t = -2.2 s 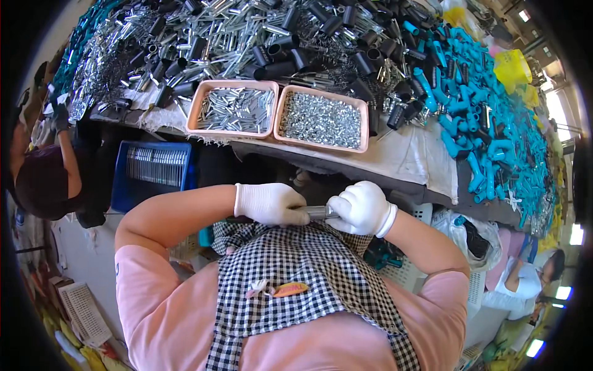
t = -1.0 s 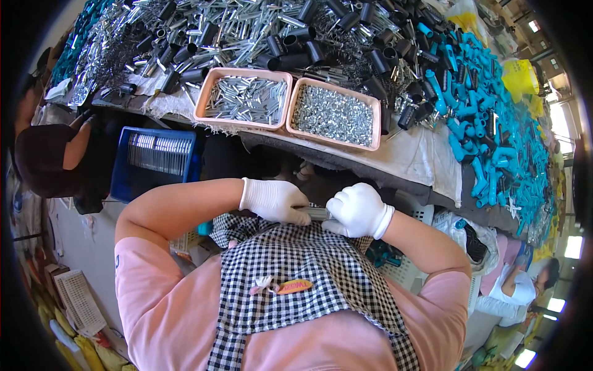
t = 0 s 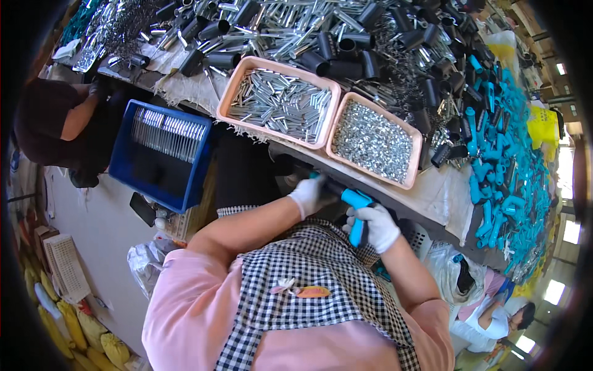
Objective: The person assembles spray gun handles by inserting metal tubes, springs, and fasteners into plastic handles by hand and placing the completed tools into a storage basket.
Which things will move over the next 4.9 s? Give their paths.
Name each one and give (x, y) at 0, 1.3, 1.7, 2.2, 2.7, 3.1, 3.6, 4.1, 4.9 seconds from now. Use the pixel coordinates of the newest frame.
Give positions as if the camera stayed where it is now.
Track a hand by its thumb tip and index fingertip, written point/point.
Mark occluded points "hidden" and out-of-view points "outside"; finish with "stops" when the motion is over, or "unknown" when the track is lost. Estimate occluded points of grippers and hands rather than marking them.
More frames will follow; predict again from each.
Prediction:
teal and black spray gun with metal barrel: (341, 193) hidden hidden hidden (336, 215) (367, 236) (410, 278) (412, 265) hidden
left hand: (325, 175)/(336, 179) (318, 194)/(316, 191) (311, 190)/(309, 187) (314, 190)/(312, 181) (316, 157)/(331, 167) (329, 182)/(342, 188) (424, 253)/(446, 214) (409, 187)/(424, 175) (408, 186)/(417, 176)
right hand: (356, 215)/(349, 203) (293, 173)/(294, 173) (291, 174)/(291, 175) (293, 171)/(293, 172) (357, 243)/(346, 225) (385, 261)/(379, 243) (406, 298)/(400, 277) (403, 254)/(402, 253) (442, 262)/(431, 248)

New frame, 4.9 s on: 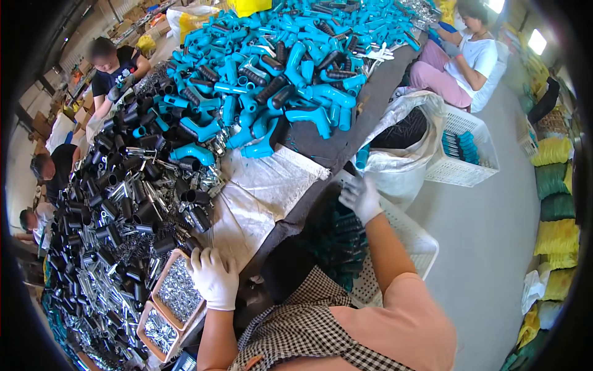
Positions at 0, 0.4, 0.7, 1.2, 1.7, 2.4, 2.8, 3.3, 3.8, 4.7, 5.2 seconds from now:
teal pistol-grip handle: (362, 156) (361, 155) (354, 156) (353, 158) (352, 161) (280, 81) hidden hidden hidden hidden hidden
bunch of teal plastic handles: hidden hidden hidden hidden (322, 84) (322, 84) (322, 84) (323, 92) (216, 127) (256, 121) (205, 151)
left hand: (227, 258)/(215, 251) (228, 256)/(220, 254) (231, 259)/(220, 255) (231, 257)/(222, 254) (227, 258)/(216, 253) (227, 257)/(218, 254) (226, 263)/(215, 256) (230, 258)/(219, 251) (229, 258)/(213, 245) (260, 219)/(254, 200) (215, 248)/(199, 237)
right hand: (366, 173)/(350, 180) (362, 147)/(352, 154) (358, 141)/(349, 150) (360, 142)/(358, 148) (348, 152)/(347, 160) (288, 125)/(291, 103) (319, 72)/(330, 61) (325, 75)/(340, 69) (207, 117)/(217, 100) (261, 100)/(286, 76) (200, 136)/(194, 111)

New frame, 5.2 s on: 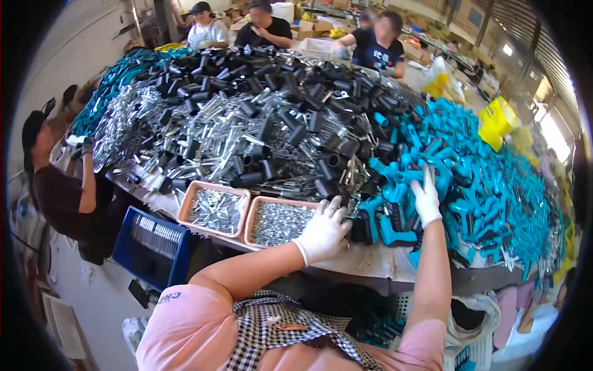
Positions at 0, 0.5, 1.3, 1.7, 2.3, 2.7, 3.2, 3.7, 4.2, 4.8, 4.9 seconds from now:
bunch of teal plastic handles: (403, 190) (402, 211) stops
steel tube body: hidden hidden (243, 192) (283, 215) (277, 250) (296, 252) (285, 280) (303, 273) (324, 270) (289, 276) (281, 285)
short steel valve rod: hidden hidden hidden hidden hidden (192, 145) (273, 273) (292, 253) (312, 250) (269, 269) (263, 278)
left hand: (345, 241)/(348, 223) (254, 213)/(249, 195) (242, 201)/(242, 192) (220, 157)/(216, 161) (215, 152)/(208, 150) (201, 148)/(197, 146) (275, 285)/(283, 273) (302, 256)/(290, 256) (311, 181)/(298, 162) (273, 275)/(276, 263) (267, 287)/(271, 271)
right hand: (414, 182)/(426, 164) (355, 213)/(360, 195) (265, 230)/(267, 209) (281, 223)/(280, 223) (265, 250)/(265, 243) (292, 257)/(290, 256) (266, 295)/(286, 247) (294, 282)/(300, 258) (320, 279)/(325, 262) (291, 285)/(293, 274) (281, 291)/(282, 271)

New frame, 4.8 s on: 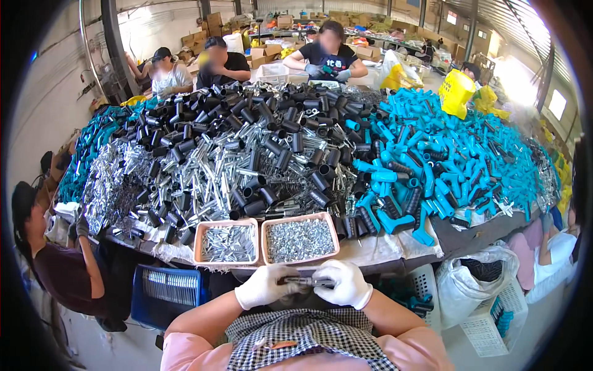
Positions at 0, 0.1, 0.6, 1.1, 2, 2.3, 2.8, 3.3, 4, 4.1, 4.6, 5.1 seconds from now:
steel tube body: (313, 281) (309, 291) (295, 300) (272, 298) (269, 290) (280, 286) (294, 291) (306, 287) (303, 289) (304, 286) (313, 283) (361, 265)
thin steel needle rod: hidden hidden hidden hidden hidden (201, 280) (253, 279) (269, 279) (275, 279) (277, 277) hidden hidden
left hand: (299, 284)/(297, 274) (297, 297)/(295, 283) (292, 309)/(294, 307) (258, 295)/(254, 286) (188, 284)/(188, 279) (187, 270)/(188, 274) (247, 272)/(248, 272) (252, 269)/(261, 272) (269, 274)/(276, 276) (274, 275)/(281, 275) (285, 268)/(295, 269) (354, 213)/(350, 201)
right hand: (317, 288)/(316, 277) (310, 296)/(306, 278) (304, 306)/(281, 291) (274, 307)/(263, 291) (269, 301)/(270, 285) (283, 297)/(285, 281) (298, 300)/(301, 287) (309, 296)/(308, 286) (309, 298)/(307, 288) (307, 297)/(306, 287) (316, 295)/(318, 277) (355, 276)/(363, 265)

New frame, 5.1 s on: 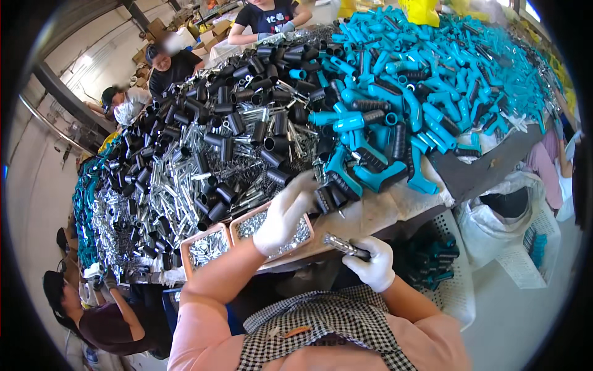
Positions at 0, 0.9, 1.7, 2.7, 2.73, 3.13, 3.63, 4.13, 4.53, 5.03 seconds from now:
steel tube body: (347, 248) (336, 257) hidden hidden hidden hidden hidden hidden hidden hidden
teal plastic sleeve housing: (349, 122) (277, 246) (273, 308) (266, 292) (268, 292) (283, 302) (289, 292) (295, 270) (292, 276) (288, 276)
left hand: (313, 195)/(312, 175) (256, 238)/(260, 228) (252, 298)/(267, 300) (248, 289)/(245, 289) (253, 292)/(248, 291) (275, 308)/(270, 297) (285, 304)/(285, 283) (279, 247)/(280, 225) (272, 237)/(268, 234) (274, 246)/(269, 243)
right hand: (344, 261)/(350, 247) (338, 271)/(340, 255) (275, 321)/(271, 301) (274, 302)/(278, 287) (274, 303)/(278, 288) (287, 313)/(286, 296) (308, 304)/(292, 280) (315, 288)/(308, 262) (313, 292)/(304, 268) (309, 293)/(302, 269)

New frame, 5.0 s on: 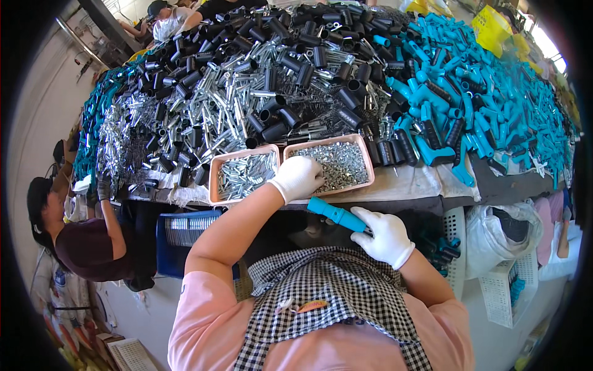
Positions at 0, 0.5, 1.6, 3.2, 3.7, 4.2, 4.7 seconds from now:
steel tube body: hidden hidden hidden hidden (370, 191) (379, 215) (373, 217)
teal plastic sleeve housing: (337, 214) (344, 211) (358, 195) (341, 219) (353, 152) (362, 173) (353, 178)
left hand: (320, 183)/(313, 180) (334, 206)/(329, 196) (311, 184)/(308, 175) (330, 218)/(326, 211) (320, 180)/(313, 174) (332, 177)/(324, 175) (321, 164)/(316, 162)
right hand: (354, 237)/(355, 210) (353, 232)/(354, 205) (366, 224)/(360, 192) (347, 230)/(335, 207) (362, 173)/(354, 155) (373, 191)/(364, 175) (365, 197)/(356, 183)

